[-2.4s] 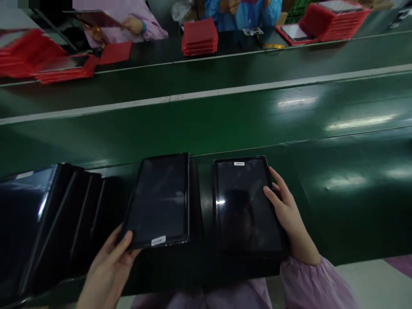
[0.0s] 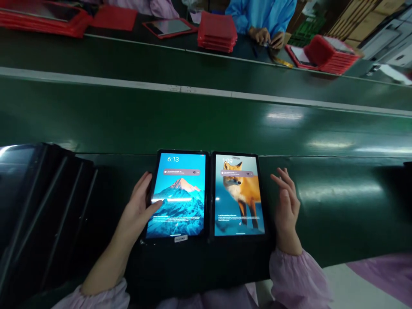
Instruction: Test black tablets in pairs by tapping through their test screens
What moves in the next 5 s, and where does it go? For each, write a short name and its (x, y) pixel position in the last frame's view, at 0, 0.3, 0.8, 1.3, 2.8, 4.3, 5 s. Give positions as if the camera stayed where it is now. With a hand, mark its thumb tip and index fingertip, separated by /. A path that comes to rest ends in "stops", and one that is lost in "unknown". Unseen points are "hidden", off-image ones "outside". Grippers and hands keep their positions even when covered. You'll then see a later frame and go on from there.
left hand: (160, 193)/(152, 173) (155, 168)/(151, 153) (152, 215)/(146, 194) (160, 231)/(145, 194) (152, 222)/(144, 194) (146, 201)/(143, 193) (148, 195)/(142, 190)
right hand: (279, 188)/(264, 179) (256, 199)/(246, 199) (268, 202)/(262, 187) (248, 231)/(235, 225) (242, 231)/(229, 230) (252, 190)/(243, 184) (241, 200)/(230, 197)

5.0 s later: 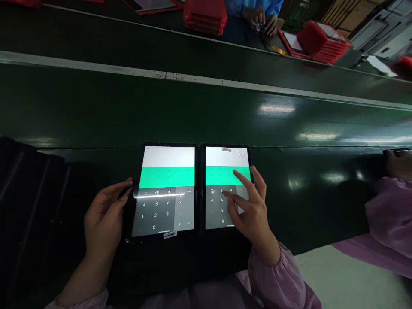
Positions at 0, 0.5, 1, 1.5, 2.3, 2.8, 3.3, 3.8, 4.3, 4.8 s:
left hand: (132, 191)/(126, 186) (129, 192)/(126, 185) (131, 184)/(128, 177) (144, 171)/(139, 151) (148, 184)/(145, 154) (147, 184)/(144, 155) (141, 176)/(139, 156) (139, 162)/(141, 151) (146, 157)/(144, 140) (143, 156)/(143, 143)
right hand: (233, 192)/(223, 190) (233, 186)/(223, 182) (249, 178)/(240, 176) (187, 183)/(179, 178) (170, 191)/(161, 189) (186, 179)/(180, 176) (195, 176)/(187, 172) (231, 166)/(224, 161) (243, 166)/(233, 161) (217, 179)/(207, 175)

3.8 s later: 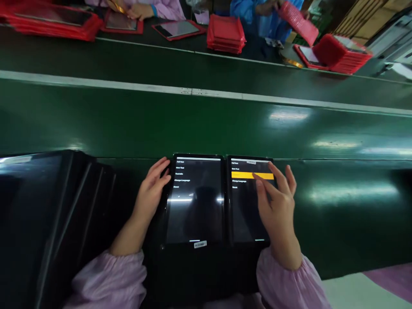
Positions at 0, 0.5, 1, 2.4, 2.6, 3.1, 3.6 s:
left hand: (171, 173)/(172, 162) (176, 168)/(173, 152) (174, 168)/(173, 155) (179, 165)/(177, 152) (175, 167)/(175, 155) (173, 170)/(174, 159) (177, 164)/(176, 152)
right hand: (257, 180)/(248, 175) (270, 181)/(258, 175) (244, 192)/(232, 187) (273, 176)/(263, 169) (268, 181)/(255, 180) (263, 183)/(252, 179) (269, 180)/(257, 177)

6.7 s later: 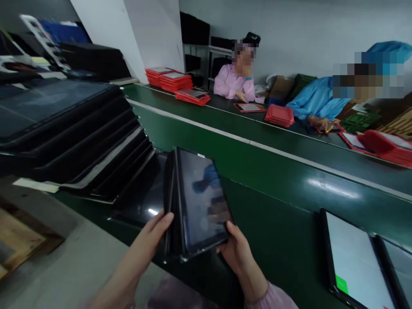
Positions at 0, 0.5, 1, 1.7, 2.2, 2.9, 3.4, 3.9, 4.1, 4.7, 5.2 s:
black tablet: (203, 199) (252, 210) (262, 212) (265, 258) (259, 257) (239, 251) (237, 248) (285, 243) (272, 246) (304, 277) (282, 261)
black tablet: (173, 204) (229, 210) (235, 216) (236, 221) (222, 230) (235, 224) (240, 215) (238, 221) (232, 227) (223, 237) (222, 234)
left hand: (173, 207)/(173, 206) (245, 227)/(241, 215) (254, 287)/(252, 230) (226, 236)/(227, 223) (212, 210)/(215, 217) (219, 198)/(216, 195) (211, 198)/(212, 198) (229, 192)/(222, 189) (228, 188)/(222, 185) (246, 207)/(238, 189) (245, 201)/(244, 188)

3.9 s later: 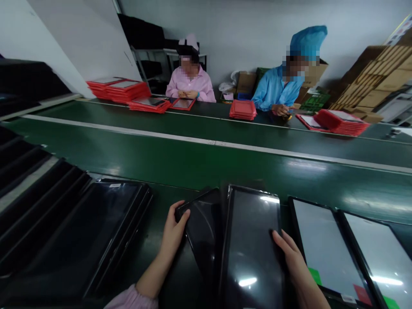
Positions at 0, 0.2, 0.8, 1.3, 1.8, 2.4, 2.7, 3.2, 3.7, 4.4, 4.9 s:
black tablet: (253, 249) (242, 256) (277, 281) (257, 266) (255, 267) (255, 241) stops
black tablet: (205, 236) (199, 245) (191, 259) (191, 255) (190, 255) (192, 249) (183, 246) (185, 243) (184, 242) (202, 224) (202, 224)
left hand: (188, 206)/(184, 202) (187, 201)/(184, 197) (214, 216)/(205, 196) (213, 208)/(213, 192) (213, 203)/(209, 191) (197, 201)/(194, 190) (159, 220)/(162, 215) (169, 227)/(167, 210) (175, 219)/(169, 200) (163, 228)/(162, 223) (175, 220)/(172, 211)
right hand: (268, 226)/(259, 228) (256, 231)/(245, 234) (292, 261)/(286, 260) (262, 237)/(267, 223) (262, 232)/(266, 220) (280, 266)/(279, 256) (272, 289)/(270, 278) (274, 262)/(273, 256) (257, 260)/(271, 236) (266, 248)/(269, 247) (272, 230)/(278, 228)

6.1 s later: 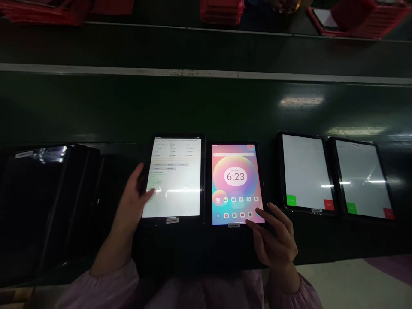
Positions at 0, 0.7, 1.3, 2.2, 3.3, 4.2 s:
left hand: (157, 182)/(141, 163) (157, 207)/(141, 168) (151, 205)/(137, 167) (151, 206)/(139, 170) (143, 191)/(145, 171) (144, 194)/(142, 172)
right hand: (258, 224)/(244, 222) (223, 224)/(214, 223) (241, 219)/(229, 220) (236, 209)/(225, 210) (252, 175)/(243, 176) (250, 176)/(241, 181)

